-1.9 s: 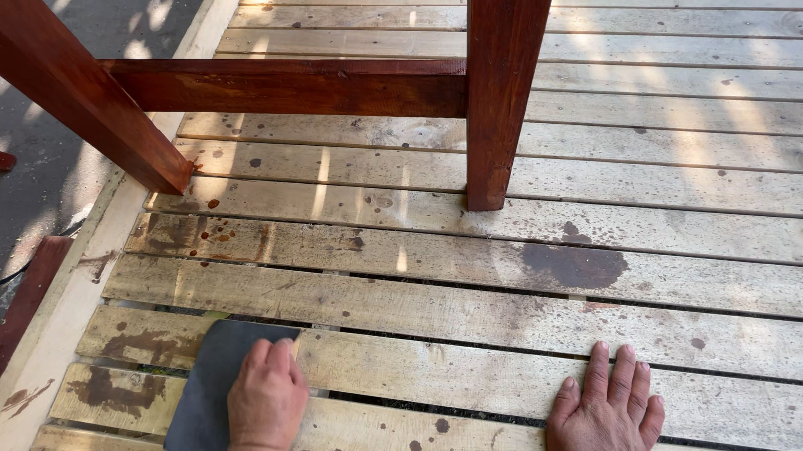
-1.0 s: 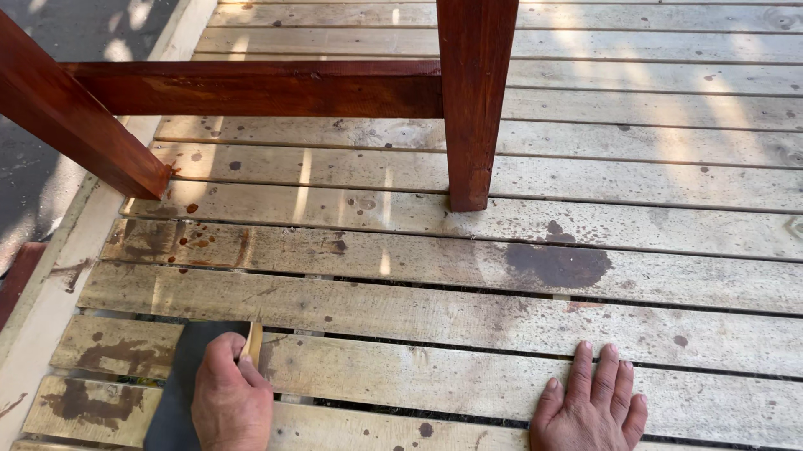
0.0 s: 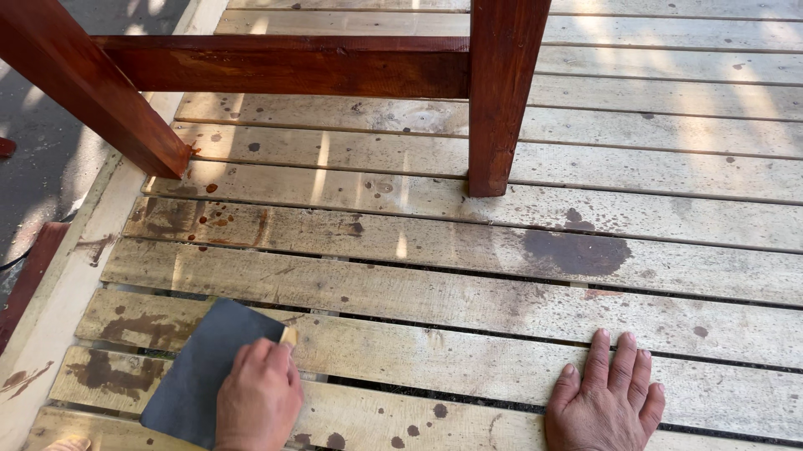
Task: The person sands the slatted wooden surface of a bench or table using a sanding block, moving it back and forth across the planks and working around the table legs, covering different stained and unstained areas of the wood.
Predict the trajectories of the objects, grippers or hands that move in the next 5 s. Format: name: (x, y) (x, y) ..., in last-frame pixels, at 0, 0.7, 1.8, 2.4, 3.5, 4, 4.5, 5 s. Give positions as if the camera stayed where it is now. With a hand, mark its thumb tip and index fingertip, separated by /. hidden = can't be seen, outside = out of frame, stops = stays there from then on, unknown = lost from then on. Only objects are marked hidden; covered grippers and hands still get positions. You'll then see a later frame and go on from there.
dark gray folded sandpaper: (216, 372) (225, 393) (216, 379) (242, 387) (229, 384) (208, 381) (229, 392) (213, 377)
left hand: (280, 354)/(279, 342) (285, 352)/(282, 348) (280, 338)/(282, 333) (296, 345)/(300, 344) (283, 345)/(287, 343) (263, 345)/(269, 340) (273, 348)/(279, 345) (267, 337)/(273, 333)

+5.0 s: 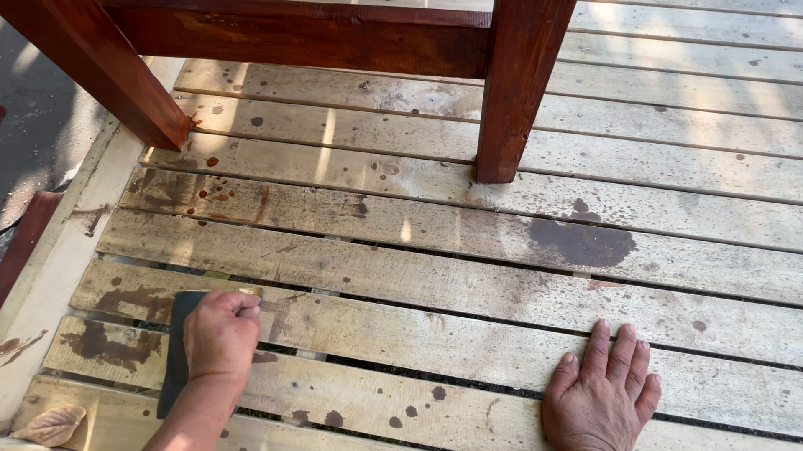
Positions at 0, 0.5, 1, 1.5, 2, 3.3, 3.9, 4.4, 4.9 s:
dark gray folded sandpaper: (208, 353) (218, 359) (205, 337) (201, 342) (227, 358) (233, 345) (231, 334) (206, 327) (388, 254)
left hand: (263, 317)/(269, 312) (270, 321)/(274, 317) (271, 320)/(274, 319) (262, 316)/(267, 312) (276, 304)/(283, 299) (311, 344)/(264, 301) (339, 311)/(294, 257) (230, 348)/(206, 303) (433, 272)/(422, 220)
right hand: (569, 351)/(609, 321) (567, 352)/(606, 322) (569, 350)/(609, 321) (567, 352)/(607, 323) (563, 351)/(604, 320) (551, 360)/(591, 330) (543, 364)/(583, 334) (546, 368)/(584, 339) (538, 380)/(575, 352)

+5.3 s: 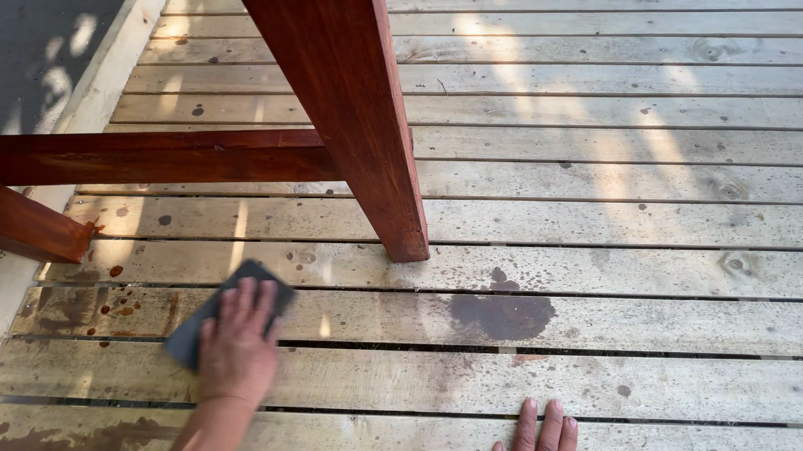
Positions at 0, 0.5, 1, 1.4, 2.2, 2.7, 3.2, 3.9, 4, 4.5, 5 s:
dark gray folded sandpaper: (230, 318) (222, 316) (219, 314) (321, 356) (131, 303) (138, 319) (322, 322) (224, 292) (131, 321) (230, 302) (182, 288)
left hand: (287, 323)/(279, 276) (262, 336)/(274, 291) (250, 352)/(258, 296) (309, 404)/(331, 340) (186, 311)/(184, 269) (193, 343)/(193, 293) (320, 356)/(338, 305) (259, 315)/(259, 266) (210, 311)/(194, 272) (282, 305)/(259, 261) (217, 302)/(217, 277)
right hand: (504, 427)/(537, 394) (525, 422)/(557, 388) (405, 360)/(442, 324) (409, 362)/(450, 327) (412, 361)/(452, 327) (414, 363)/(453, 328) (417, 363)/(454, 328) (411, 364)/(450, 330) (409, 364)/(448, 330) (402, 364)/(442, 329) (401, 366)/(440, 331)

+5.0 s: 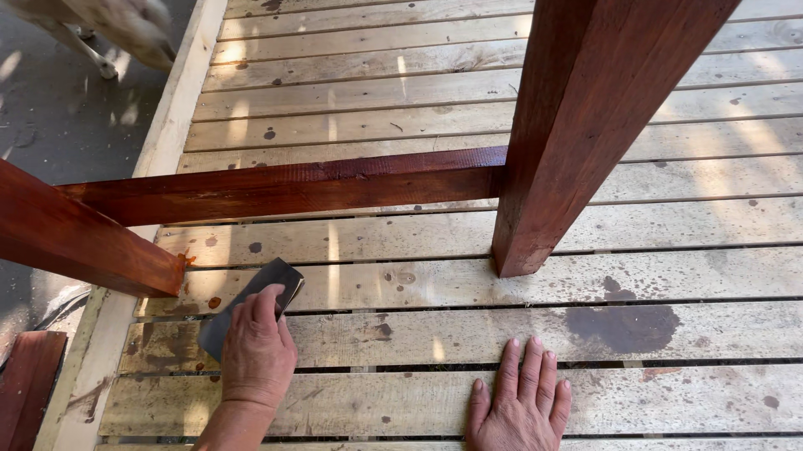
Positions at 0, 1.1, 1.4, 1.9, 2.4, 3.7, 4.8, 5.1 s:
dark gray folded sandpaper: (251, 312) (290, 287) (254, 289) (221, 293) (333, 288) (334, 286) (417, 314) (403, 323)
left hand: (285, 324)/(282, 298) (312, 312)/(326, 315) (285, 317)/(299, 323) (272, 317)/(281, 321) (361, 311)/(372, 318) (342, 319)/(365, 310) (426, 347)/(442, 327) (420, 367)/(442, 350)
right hand: (481, 379)/(519, 342) (480, 381)/(519, 341) (483, 380)/(522, 341) (480, 383)/(519, 345) (479, 384)/(519, 344) (484, 380)/(523, 342) (463, 385)/(489, 344) (546, 348)/(543, 327)

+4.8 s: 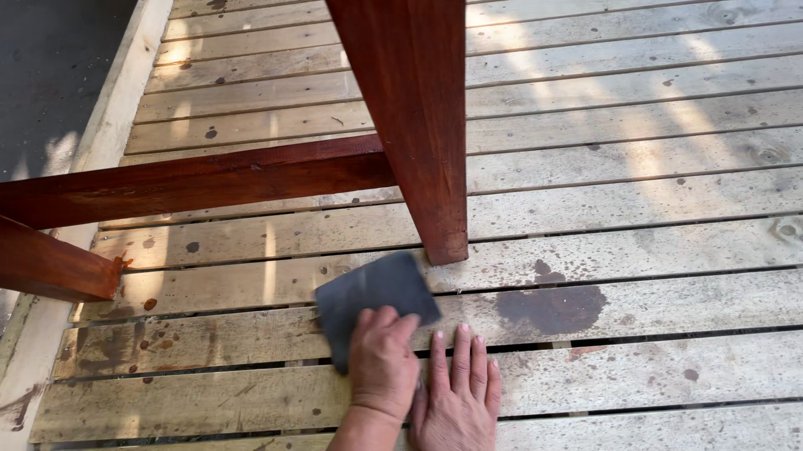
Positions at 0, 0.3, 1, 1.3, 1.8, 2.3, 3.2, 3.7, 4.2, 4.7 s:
dark gray folded sandpaper: (375, 308) (360, 317) (400, 293) (398, 286) (379, 282) (409, 288) (395, 280) (410, 286) (455, 281) (466, 280)
left hand: (385, 340)/(400, 319) (378, 360)/(399, 342) (412, 316)/(426, 304) (421, 302)/(428, 294) (408, 303)/(418, 295) (435, 301)/(439, 294) (419, 302)/(424, 304) (435, 303)/(442, 307) (470, 302)/(481, 307) (475, 298)/(490, 303)
right hand: (422, 376)/(446, 334) (500, 335)/(499, 315) (446, 291)/(446, 282) (442, 319)/(443, 286) (431, 298)/(436, 292) (458, 298)/(459, 295) (479, 307)/(481, 280) (577, 305)/(602, 286) (569, 305)/(594, 287) (567, 306)/(589, 286)

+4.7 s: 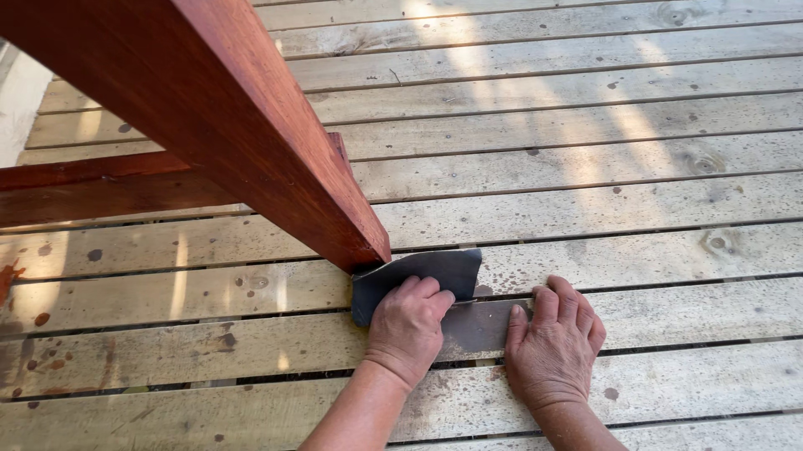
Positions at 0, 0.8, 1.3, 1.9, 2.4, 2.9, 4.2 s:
dark gray folded sandpaper: (414, 284) (299, 294) (320, 292) (419, 297) (214, 305) (233, 286) (168, 296)
left hand: (422, 303)/(438, 308) (345, 307)/(355, 306) (359, 307)/(367, 302) (418, 331)/(428, 342) (259, 329)/(268, 312) (263, 315)/(284, 308) (194, 328)/(209, 317)
right hand: (514, 311)/(538, 291) (512, 306)/(529, 271) (515, 305)/(527, 272) (517, 306)/(529, 273) (520, 307)/(532, 273) (526, 306)/(537, 273) (537, 304)/(546, 271)

